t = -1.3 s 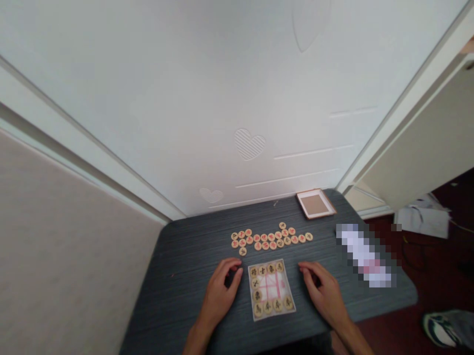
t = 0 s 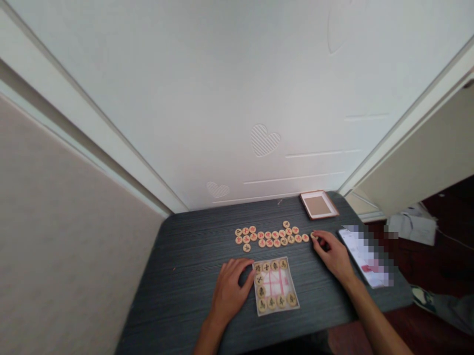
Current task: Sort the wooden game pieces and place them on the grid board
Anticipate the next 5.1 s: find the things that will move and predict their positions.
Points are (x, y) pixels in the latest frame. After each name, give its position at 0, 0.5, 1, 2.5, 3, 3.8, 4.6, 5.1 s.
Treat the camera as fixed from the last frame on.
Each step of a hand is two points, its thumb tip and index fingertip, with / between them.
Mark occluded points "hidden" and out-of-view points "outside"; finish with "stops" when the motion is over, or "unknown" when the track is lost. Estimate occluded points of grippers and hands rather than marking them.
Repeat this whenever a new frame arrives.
round wooden chess piece with dark character: (314, 237) (304, 264) (297, 268) stops
left hand: (253, 273)/(255, 265) (253, 273)/(255, 265) (253, 272)/(255, 265) (295, 315)/(297, 305) (295, 316)/(297, 306) (295, 316)/(298, 306) (294, 315)/(297, 303) (295, 316)/(296, 301)
right hand: (315, 242)/(314, 236) (305, 271)/(301, 260) (299, 276)/(296, 265) stops

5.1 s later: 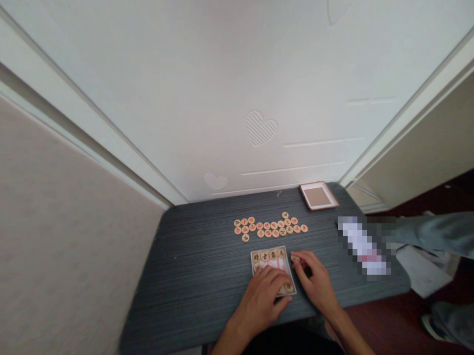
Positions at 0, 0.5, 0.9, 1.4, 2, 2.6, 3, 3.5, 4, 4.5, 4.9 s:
round wooden chess piece with dark character: (295, 258) (295, 258) (294, 258) (294, 257) (294, 258) (295, 258) (295, 261) (294, 269) stops
left hand: (291, 302)/(293, 288) (291, 301)/(294, 290) (292, 301)/(294, 290) (290, 293)/(293, 285) (287, 287)/(292, 285) (274, 279)/(281, 270) (260, 271)/(257, 254) (259, 272)/(258, 255) (259, 274)/(259, 255) (259, 276)/(257, 257) (260, 278)/(259, 259)
right hand: (297, 263)/(291, 256) (297, 263)/(291, 256) (297, 263)/(291, 256) (297, 263)/(291, 257) (297, 262)/(291, 257) (297, 263)/(291, 256) (299, 267)/(290, 263) (296, 282)/(284, 286) (298, 282)/(286, 287) (298, 277)/(287, 268) (294, 273)/(286, 266)

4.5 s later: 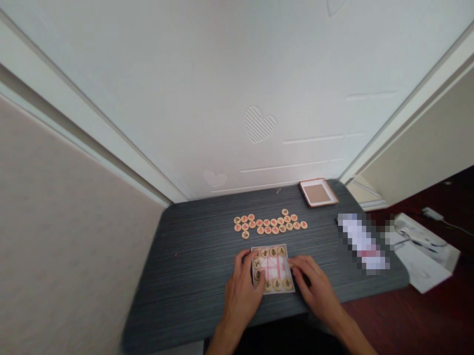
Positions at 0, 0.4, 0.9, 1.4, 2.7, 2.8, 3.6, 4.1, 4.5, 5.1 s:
round wooden chess piece with dark character: (292, 263) (291, 262) (286, 263) (284, 264) (282, 268) (280, 267) (283, 272) stops
left hand: (259, 272)/(257, 253) (259, 274)/(258, 255) (257, 270)/(255, 255) (281, 274)/(283, 261) (282, 276)/(283, 265) (280, 275)/(281, 263) (276, 276)/(283, 272) (279, 275)/(286, 274) (281, 276)/(286, 272) (284, 274)/(287, 269)
right hand: (297, 273)/(287, 264) (293, 269)/(286, 262) (290, 266)/(285, 262) (289, 265)/(285, 263) (293, 266)/(289, 268) (296, 268)/(291, 265) (298, 295)/(289, 285) (297, 296)/(289, 289) (297, 294)/(290, 284) (298, 294)/(290, 285)

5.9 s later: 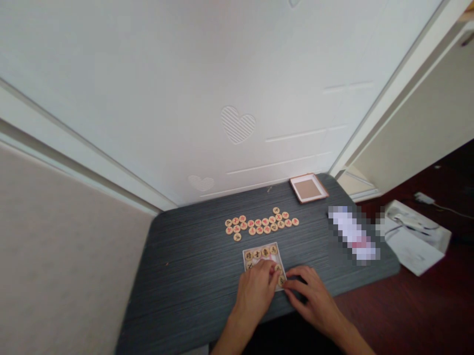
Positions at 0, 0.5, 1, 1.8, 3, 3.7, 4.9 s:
round wooden chess piece with dark character: (281, 225) (281, 225) (281, 225) (281, 225) (281, 225) (281, 225) (287, 236)
left hand: (276, 273)/(277, 272) (257, 261)/(261, 256) (248, 284)/(249, 269) (260, 299)/(265, 282) (230, 242)/(233, 235) (231, 249)/(234, 245) (231, 249)/(234, 246)
right hand: (292, 293)/(284, 289) (291, 292)/(282, 281) (283, 295)/(276, 267) (283, 295)/(272, 277) (298, 257)/(294, 246) (291, 251)/(285, 244) (290, 246)/(286, 236)

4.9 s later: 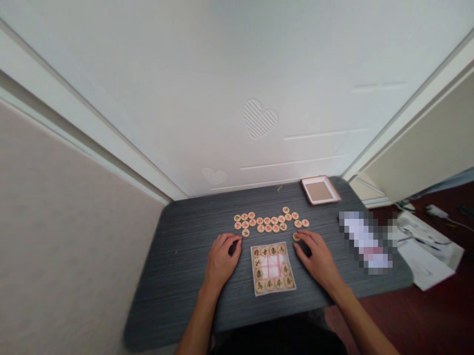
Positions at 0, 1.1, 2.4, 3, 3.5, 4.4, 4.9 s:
round wooden chess piece with dark character: (296, 237) (286, 251) (283, 260) stops
left hand: (240, 244)/(242, 241) (274, 256)/(277, 251) (282, 266)/(285, 256) (281, 266)/(283, 258) (280, 262)/(283, 257) stops
right hand: (299, 247)/(295, 236) (291, 260)/(287, 251) (286, 264)/(283, 259) (291, 258)/(287, 256) stops

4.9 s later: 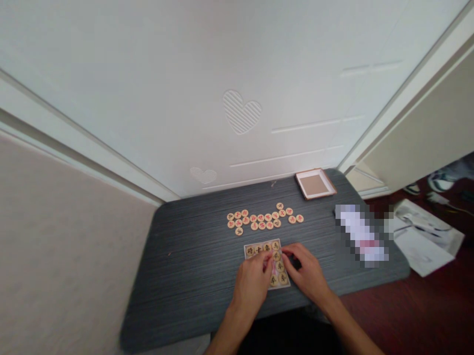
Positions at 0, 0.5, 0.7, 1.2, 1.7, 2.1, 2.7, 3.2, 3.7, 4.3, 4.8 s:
left hand: (271, 262)/(276, 256) (272, 261)/(278, 256) (273, 261)/(278, 256) (272, 264)/(276, 257) (269, 262)/(271, 256) (260, 267)/(264, 264) (249, 264)/(253, 259) (253, 263)/(242, 250) (252, 260)/(243, 250) (250, 257)/(244, 248) (249, 255)/(245, 249)

